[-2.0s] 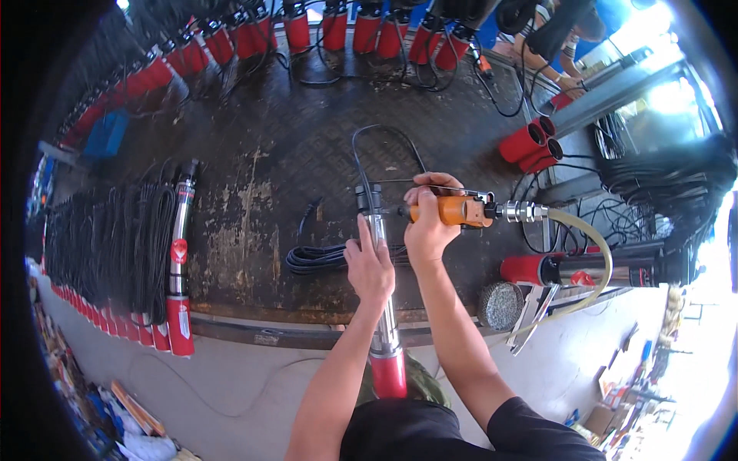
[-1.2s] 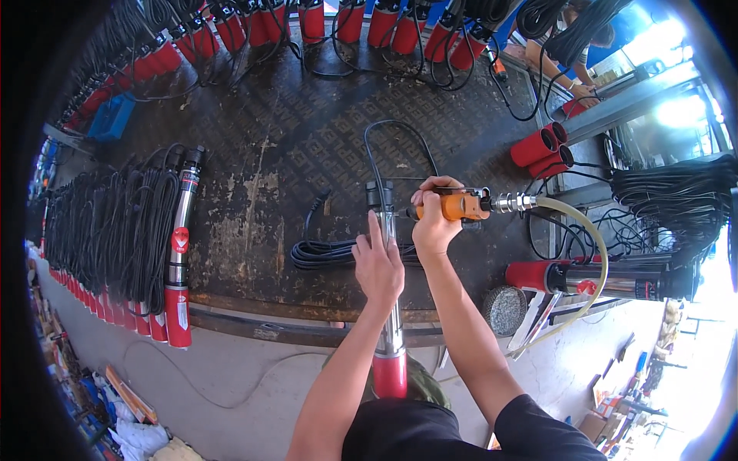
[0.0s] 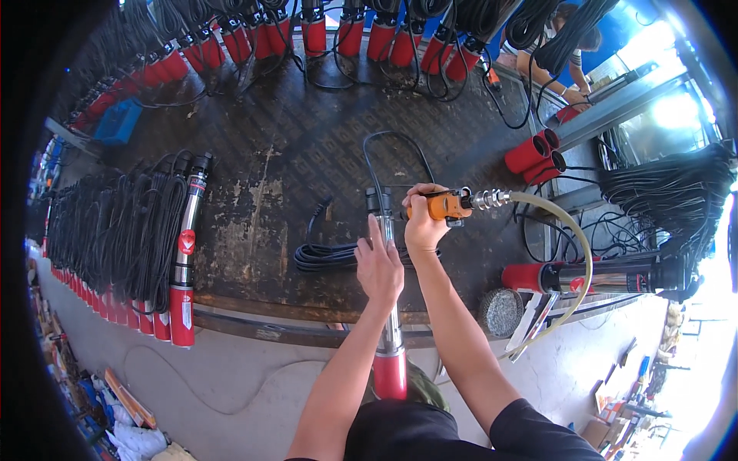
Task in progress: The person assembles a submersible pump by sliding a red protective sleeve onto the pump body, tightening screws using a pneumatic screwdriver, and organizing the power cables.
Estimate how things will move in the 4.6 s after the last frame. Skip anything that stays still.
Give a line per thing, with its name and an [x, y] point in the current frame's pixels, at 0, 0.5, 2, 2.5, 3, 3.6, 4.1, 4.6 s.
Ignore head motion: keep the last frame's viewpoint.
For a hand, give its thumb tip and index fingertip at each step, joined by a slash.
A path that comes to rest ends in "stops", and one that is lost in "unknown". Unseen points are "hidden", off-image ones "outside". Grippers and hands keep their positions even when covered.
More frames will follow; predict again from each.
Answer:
orange pneumatic screwdriver: [445, 205] [443, 211] [459, 227] [511, 422] [515, 427] [548, 435] [500, 425] [450, 354]
left hand: [389, 244]/[369, 220] [396, 245]/[377, 219] [397, 238]/[366, 226] [493, 317]/[490, 317] [503, 311]/[497, 311] [460, 344]/[464, 355] [404, 360]/[416, 367] [396, 332]/[392, 343]
right hand: [415, 195]/[418, 189] [409, 199]/[412, 184] [428, 211]/[433, 205] [506, 405]/[513, 401] [511, 403]/[516, 404] [532, 425]/[540, 413] [476, 416]/[483, 402] [421, 339]/[426, 334]

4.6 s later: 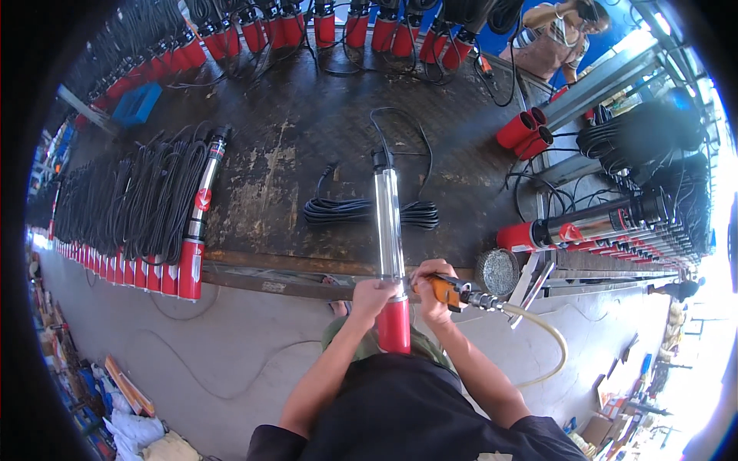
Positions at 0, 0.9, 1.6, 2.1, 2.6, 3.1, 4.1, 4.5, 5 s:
orange pneumatic screwdriver: [447, 293] [437, 277] [452, 308] [442, 315] [437, 290] [435, 282] [441, 287] [456, 267] hidden
steel pump with red sleeve: [391, 251] [391, 248] [388, 254] [383, 251] [384, 249] [382, 248] [367, 253] [319, 228] [239, 206]
left hand: [396, 282]/[392, 294] [392, 283]/[383, 285] [381, 289]/[388, 295] [386, 283]/[390, 289] [386, 282]/[384, 290] [384, 284]/[374, 294] [390, 279]/[353, 269] [336, 265]/[307, 247] [254, 225]/[229, 209]
right hand: [419, 279]/[423, 272] [410, 269]/[412, 262] [444, 300]/[452, 287] [437, 301]/[447, 292] [422, 279]/[430, 272] [420, 271]/[427, 265] [461, 281]/[435, 276] [455, 247]/[439, 243] [399, 224]/[393, 199]

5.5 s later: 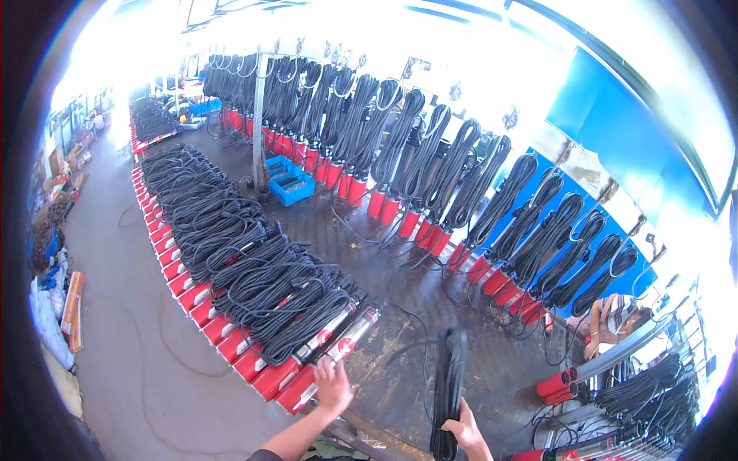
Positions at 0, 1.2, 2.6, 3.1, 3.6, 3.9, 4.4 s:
coiled black power cable: [449, 392] [337, 337] stops
steel pump with red sleeve: [572, 450] [572, 450] outside outside outside outside [359, 459]
coiled black power cable: [635, 381] [635, 381] [635, 381] [655, 367] [449, 396] stops
left hand: [350, 380]/[341, 362] [409, 432]/[401, 420] outside outside outside outside outside
right hand: [440, 423]/[443, 401] outside/[469, 456] [531, 432]/[546, 430] [636, 384]/[648, 381] [501, 452]/outside [504, 371]/[505, 363] [435, 448]/[429, 441]

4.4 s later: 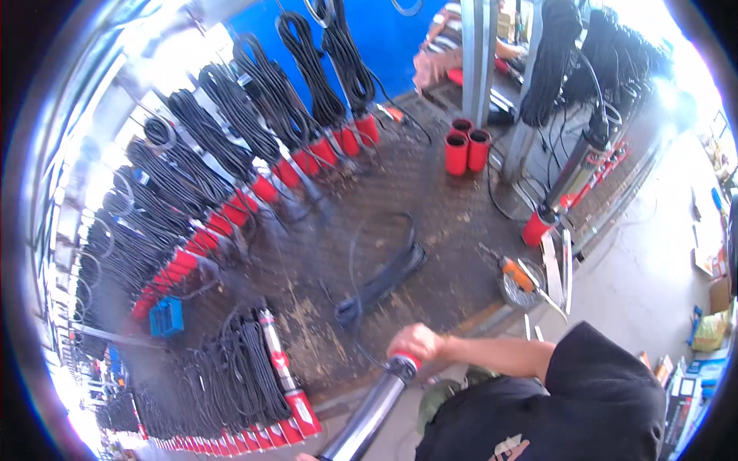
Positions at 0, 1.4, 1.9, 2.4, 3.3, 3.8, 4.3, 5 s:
steel pump with red sleeve: [371, 415] [420, 413] [424, 412] [437, 414] [442, 432] [447, 434] [461, 408] [364, 263]
narrow metal guard strip: hidden hidden [566, 287] [569, 278] [464, 359] hidden hidden hidden
left hand: outside [431, 378]/[426, 373] [439, 354]/[439, 365] [407, 336]/[416, 351] [430, 371]/[434, 362] [436, 394]/[439, 370] [447, 390]/[436, 368] [380, 322]/[382, 323]
right hand: [409, 347]/[399, 345] [552, 277]/[550, 233] [552, 261]/[548, 235] [562, 237]/[564, 224] [464, 353]/[456, 350] [476, 374]/[461, 360] [469, 363]/[467, 357] [385, 333]/[376, 312]

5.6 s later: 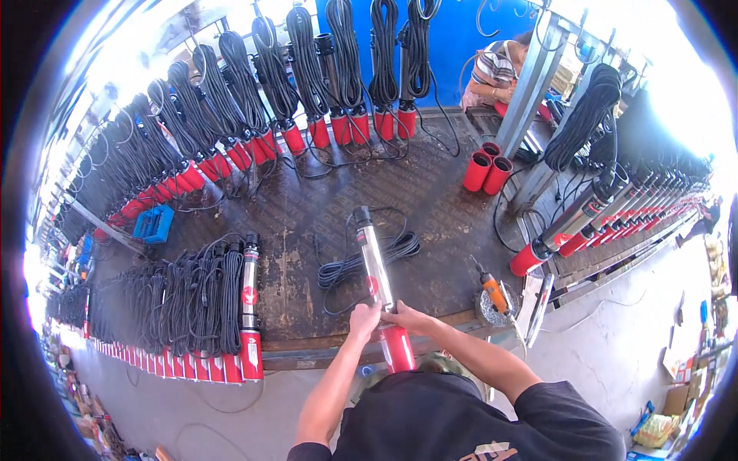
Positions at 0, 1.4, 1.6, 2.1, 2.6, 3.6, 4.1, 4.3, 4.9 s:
left hand: [383, 301]/[374, 313] [392, 315]/[378, 310] [408, 324]/[381, 310] [404, 322]/[387, 310] [403, 313]/[386, 304] stops
right hand: [380, 315]/[394, 310] [391, 310]/[398, 303] [392, 311]/[400, 308] [394, 307]/[400, 312] [447, 304]/[450, 296] [463, 306]/[462, 303] [404, 303]/[406, 300] [416, 297]/[417, 298] [411, 299]/[410, 300]

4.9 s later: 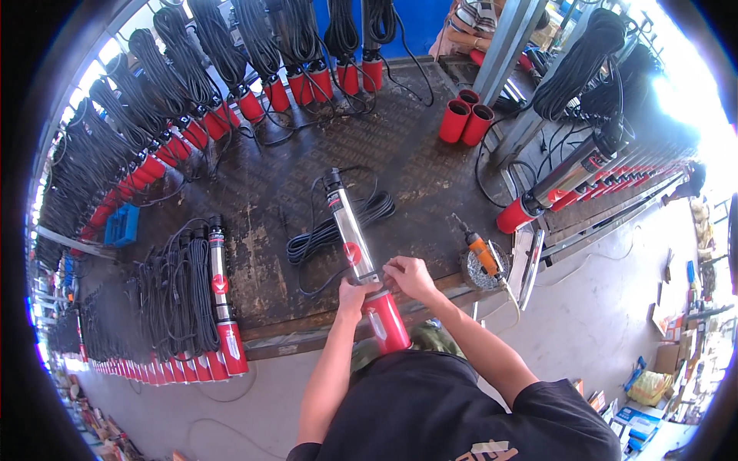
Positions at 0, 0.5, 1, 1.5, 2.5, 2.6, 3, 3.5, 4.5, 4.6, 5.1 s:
orange pneumatic screwdriver: [481, 254] [481, 254] [491, 257] [493, 261] [412, 258] [413, 256] [411, 255] [411, 256] [412, 261] [419, 256] [514, 307]
left hand: [379, 285]/[365, 273] [379, 285]/[366, 274] [377, 285]/[362, 272] [372, 285]/[357, 270] [382, 284]/[365, 274] [382, 284]/[365, 273] [382, 285]/[363, 274] [381, 285]/[363, 274] [380, 283]/[363, 273] [377, 281]/[364, 271] [383, 257]/[384, 255]
right hand: [387, 268]/[387, 270] [394, 261]/[394, 262] [480, 229]/[471, 231] [462, 229]/[456, 219] [401, 253]/[402, 241] [399, 254]/[402, 243] [397, 256]/[400, 244] [398, 256]/[401, 245] [390, 259]/[392, 254] [391, 254]/[392, 247] [475, 291]/[486, 285]

